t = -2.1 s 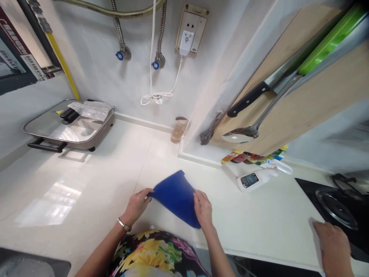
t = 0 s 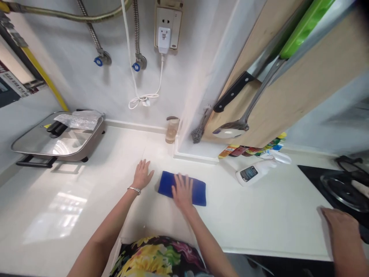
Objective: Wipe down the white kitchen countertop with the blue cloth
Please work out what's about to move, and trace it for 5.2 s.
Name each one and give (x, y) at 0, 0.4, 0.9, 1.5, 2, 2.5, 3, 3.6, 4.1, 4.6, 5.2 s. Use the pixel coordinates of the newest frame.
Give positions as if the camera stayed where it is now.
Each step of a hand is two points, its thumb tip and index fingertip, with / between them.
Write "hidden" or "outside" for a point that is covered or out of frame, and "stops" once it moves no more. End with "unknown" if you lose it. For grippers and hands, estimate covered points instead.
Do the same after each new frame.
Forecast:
blue cloth: (182, 189) (213, 205) (232, 195) (228, 189) (185, 193) (229, 226) (261, 228) (194, 176) (177, 192) (192, 203) (155, 162)
left hand: (152, 171)/(149, 163) (149, 171)/(145, 163) (150, 170)/(145, 162) (150, 170)/(146, 162) (151, 169)/(146, 161) (153, 169)/(148, 160) (151, 170)/(146, 161) (150, 171)/(146, 162) (146, 172)/(146, 164) (118, 172)/(114, 165) (119, 173)/(114, 165)
right hand: (174, 186)/(175, 175) (203, 202)/(201, 190) (222, 182)/(230, 180) (219, 179)/(226, 175) (172, 191)/(175, 180) (218, 224)/(217, 209) (246, 211)/(254, 207) (184, 168)/(190, 163) (166, 195)/(165, 183) (180, 204)/(181, 191) (146, 164)/(146, 155)

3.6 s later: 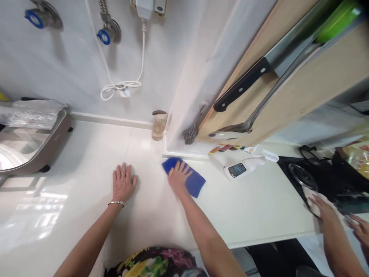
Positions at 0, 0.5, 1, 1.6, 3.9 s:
blue cloth: (184, 176) (167, 197) (183, 207) (140, 164) (189, 199)
left hand: (135, 176)/(130, 166) (131, 177)/(130, 168) (94, 182)/(88, 172) (96, 183)/(89, 173) (96, 181)/(90, 169)
right hand: (173, 169)/(179, 162) (155, 202)/(154, 188) (171, 208)/(171, 194) (130, 168)/(130, 157) (182, 194)/(192, 185)

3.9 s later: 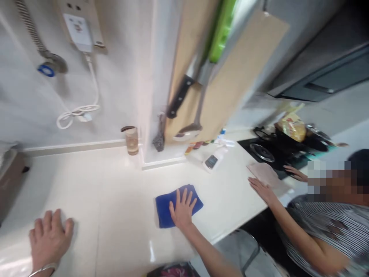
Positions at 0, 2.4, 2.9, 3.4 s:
blue cloth: (178, 205) (205, 218) (221, 217) (220, 210)
floral folding chair: (245, 250) (245, 250) (245, 250) outside
right hand: (171, 202)/(179, 191) (204, 217)/(207, 203) (234, 234)/(225, 222) outside

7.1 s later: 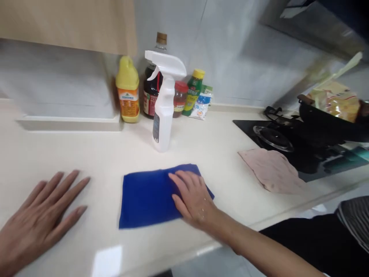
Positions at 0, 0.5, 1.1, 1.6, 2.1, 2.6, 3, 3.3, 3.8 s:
blue cloth: (163, 196) (217, 193) (166, 194) outside outside (88, 240) (71, 221) outside hidden
left hand: (76, 211)/(84, 179) (16, 265)/(34, 221) outside outside unknown
right hand: (173, 195)/(166, 176) (214, 203)/(204, 187) (147, 202)/(153, 177) outside outside (76, 274)/(64, 242) (48, 246)/(53, 212) outside unknown

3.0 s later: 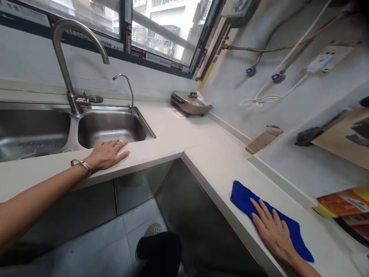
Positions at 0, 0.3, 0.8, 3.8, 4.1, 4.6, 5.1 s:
blue cloth: (270, 219) (222, 165) (163, 142) outside outside (299, 215) (303, 214)
left hand: (128, 152)/(127, 142) (128, 152)/(128, 143) (126, 150)/(126, 141) (246, 191)/(244, 177) unknown
right hand: (252, 214)/(250, 200) (209, 159)/(214, 155) (153, 143)/(157, 136) outside outside (291, 217)/(284, 202) (289, 207)/(291, 201)

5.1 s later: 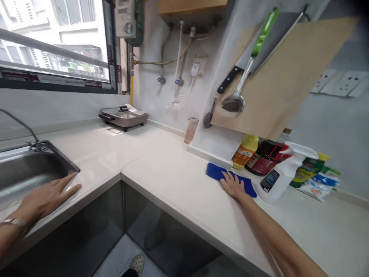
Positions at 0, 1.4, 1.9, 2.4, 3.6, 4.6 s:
blue cloth: (231, 179) (155, 149) (166, 144) (117, 159) (207, 234) (193, 221)
left hand: (77, 182)/(74, 173) (80, 187)/(77, 176) (81, 187)/(77, 176) (76, 186)/(69, 174) outside unknown
right hand: (222, 179)/(223, 173) (148, 152)/(148, 147) (159, 145)/(162, 142) (105, 166)/(109, 158) (212, 252)/(188, 243) (197, 243)/(179, 226)

